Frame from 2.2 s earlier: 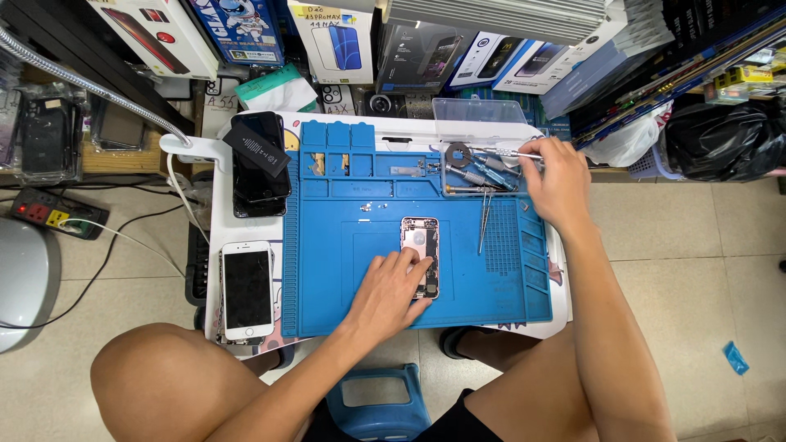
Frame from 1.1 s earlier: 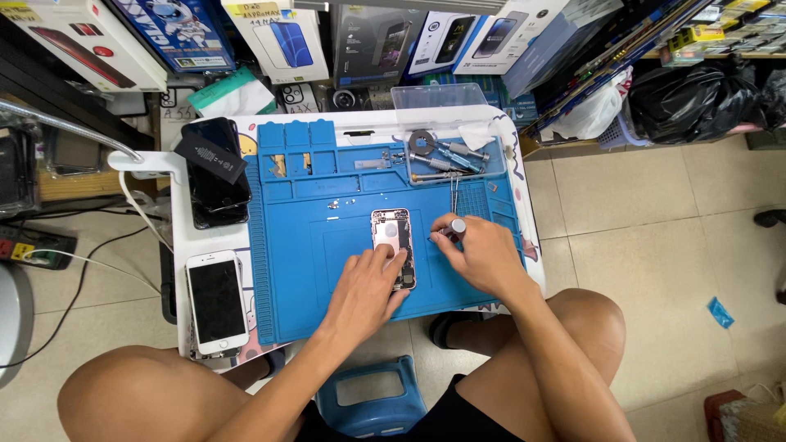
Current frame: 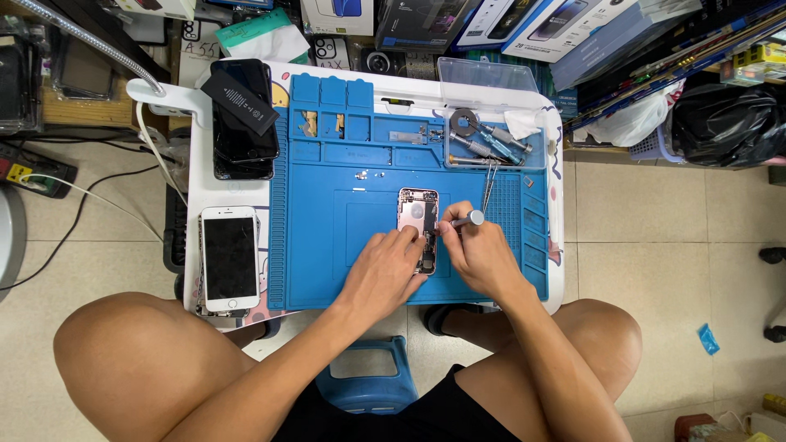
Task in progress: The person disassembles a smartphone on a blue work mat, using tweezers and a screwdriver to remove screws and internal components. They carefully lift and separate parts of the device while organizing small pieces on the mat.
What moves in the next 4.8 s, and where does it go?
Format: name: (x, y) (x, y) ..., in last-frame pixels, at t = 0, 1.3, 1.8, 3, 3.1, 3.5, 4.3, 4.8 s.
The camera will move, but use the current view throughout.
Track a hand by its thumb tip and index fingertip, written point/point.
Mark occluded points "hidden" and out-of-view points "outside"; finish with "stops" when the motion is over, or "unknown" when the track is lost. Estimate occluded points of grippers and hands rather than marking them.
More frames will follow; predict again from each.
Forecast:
silver precision screwdriver: (461, 222) (448, 228) (449, 227) (449, 226) (449, 229) stops
left hand: (422, 276)/(422, 242) (421, 277)/(420, 244) (423, 279)/(421, 243) (416, 277)/(413, 264) (416, 277)/(412, 265) (421, 280)/(414, 267) (430, 291)/(431, 263) (436, 298)/(431, 262)

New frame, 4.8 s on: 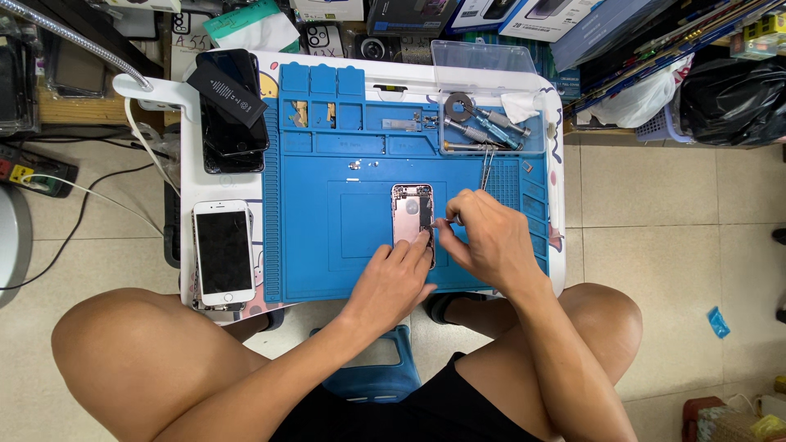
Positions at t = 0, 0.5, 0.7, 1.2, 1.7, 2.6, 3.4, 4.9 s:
silver precision screwdriver: (447, 221) (447, 222) (444, 224) (449, 222) (455, 221) (470, 215) (516, 103) (503, 115)
curved metal tweezers: (486, 173) (486, 173) (486, 173) (486, 173) (486, 173) (486, 173) (486, 173) (478, 209)
left hand: (434, 287)/(427, 251) (433, 282)/(428, 250) (431, 275)/(427, 249) (413, 245)/(413, 232) (412, 240)/(415, 224) (414, 233)/(415, 228) (413, 236)/(413, 234) (406, 230)/(407, 228)
right hand: (443, 217)/(450, 220) (440, 227)/(450, 221) (443, 229)/(452, 225) (444, 226)/(456, 225) (449, 222)/(467, 223) (453, 215)/(493, 208) (506, 103)/(521, 96) (489, 203)/(476, 193)

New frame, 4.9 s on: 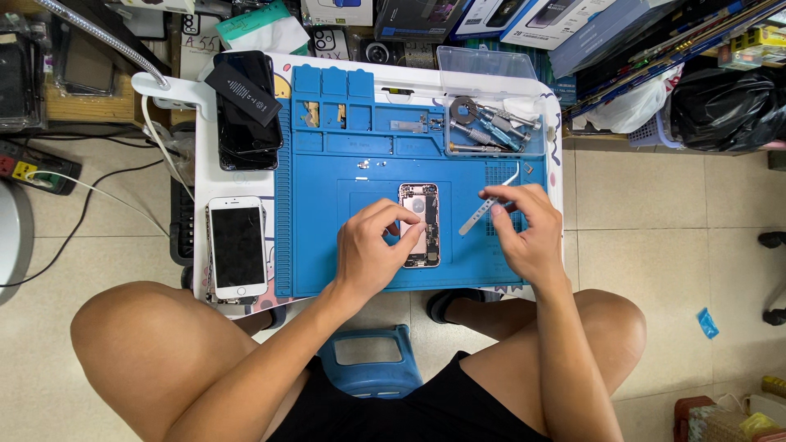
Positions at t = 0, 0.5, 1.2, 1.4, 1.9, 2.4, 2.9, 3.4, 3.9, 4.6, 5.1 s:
curved metal tweezers: (486, 205) (532, 218) (500, 253) (497, 253) (496, 255) (494, 253) (494, 254) (500, 249) (500, 219) stops
left hand: (416, 225)/(418, 224) (426, 228)/(426, 226) (435, 233)/(434, 232) (435, 233)/(437, 232) (434, 234)/(436, 233) (435, 234)/(436, 232) (434, 236)/(436, 234) (423, 235)/(428, 226) (416, 251)/(421, 229) stops
right hand: (496, 201)/(484, 191) (514, 215)/(512, 206) (459, 242)/(464, 241) (459, 243)/(462, 241) (457, 243)/(459, 243) (457, 243)/(457, 242) (457, 243)/(458, 242) (463, 238)/(467, 239) (477, 213)/(478, 207) stops

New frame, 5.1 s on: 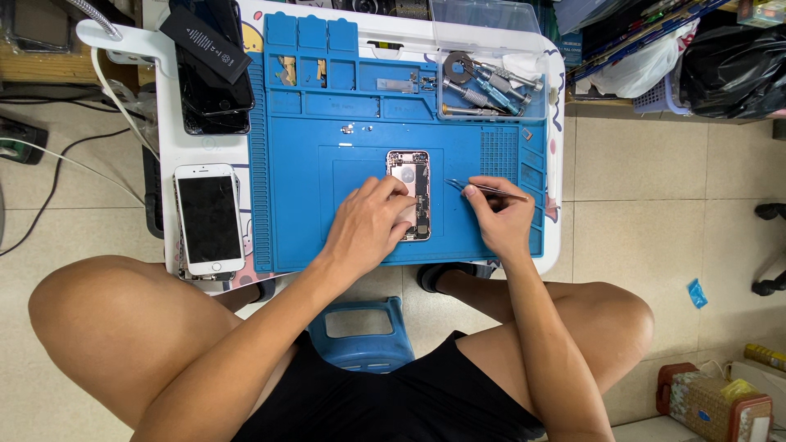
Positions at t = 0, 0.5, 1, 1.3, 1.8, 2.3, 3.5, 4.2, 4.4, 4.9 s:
silver precision screwdriver: (510, 75) (510, 75) (510, 75) (510, 75) (510, 75) (505, 76) (458, 218) (444, 218) (443, 216) (434, 217)
curved metal tweezers: (490, 190) (488, 184) (483, 177) stops
right hand: (467, 186)/(469, 180) (476, 187)/(479, 166) (471, 191)/(472, 171) (480, 175)/(480, 158) (517, 98)/(512, 95) (522, 87)/(522, 82) (457, 212)/(462, 217) (444, 212)/(450, 214) (444, 207)/(446, 200) (436, 204)/(432, 200)

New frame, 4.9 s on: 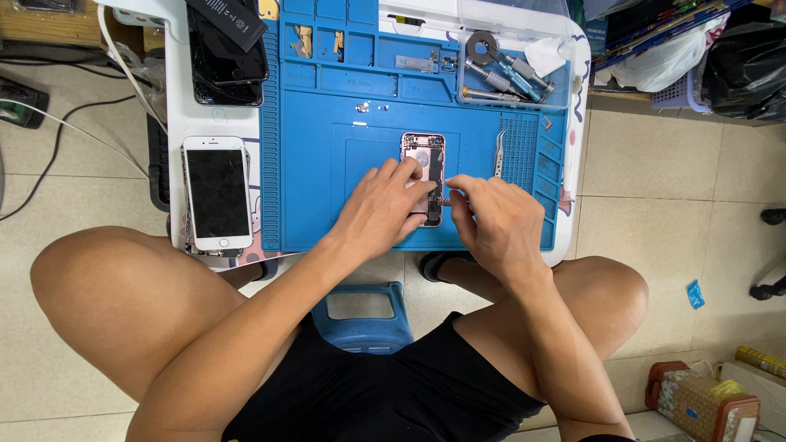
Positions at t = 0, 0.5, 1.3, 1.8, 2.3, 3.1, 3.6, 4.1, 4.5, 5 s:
silver precision screwdriver: (452, 203) (454, 202) (454, 203) (454, 203) (457, 202) (461, 202) (463, 204) (480, 198) (514, 185) (514, 181)
left hand: (419, 219)/(426, 190) (420, 217)/(426, 189) (420, 218)/(426, 190) (420, 218)/(426, 189) (420, 218)/(426, 189) (420, 217)/(426, 188) (420, 217)/(425, 188) (422, 217)/(426, 192) (447, 201)/(449, 191) (444, 191)/(447, 182)
right hand: (453, 189)/(450, 184) (461, 196)/(454, 192) (461, 197)/(452, 190) (458, 199)/(451, 191) (457, 197)/(455, 188) (456, 202)/(456, 187) (456, 205)/(456, 188) (469, 193)/(479, 181) (512, 176)/(546, 166) (509, 171)/(545, 163)

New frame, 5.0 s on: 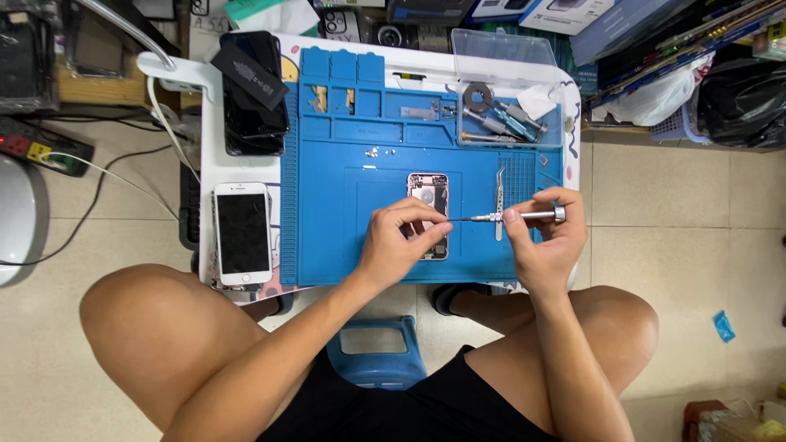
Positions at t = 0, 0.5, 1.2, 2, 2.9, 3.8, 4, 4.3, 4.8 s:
silver precision screwdriver: (511, 216) (549, 155) (532, 99) stops
curved metal tweezers: (500, 203) (500, 203) (500, 203) (505, 205) (572, 212) (522, 251) (519, 255) (514, 254) (509, 256)
left hand: (447, 227)/(449, 219) (441, 223)/(441, 216) (427, 204)/(431, 200) (429, 209)/(430, 204) (445, 233)/(448, 228) (443, 224)/(450, 223) stops
right hand: (507, 208)/(540, 199) (551, 153)/(561, 155) (535, 109)/(536, 97) (498, 197)/(507, 203) (549, 197)/(530, 195) (481, 239)/(482, 240) (477, 241)/(478, 244) stops

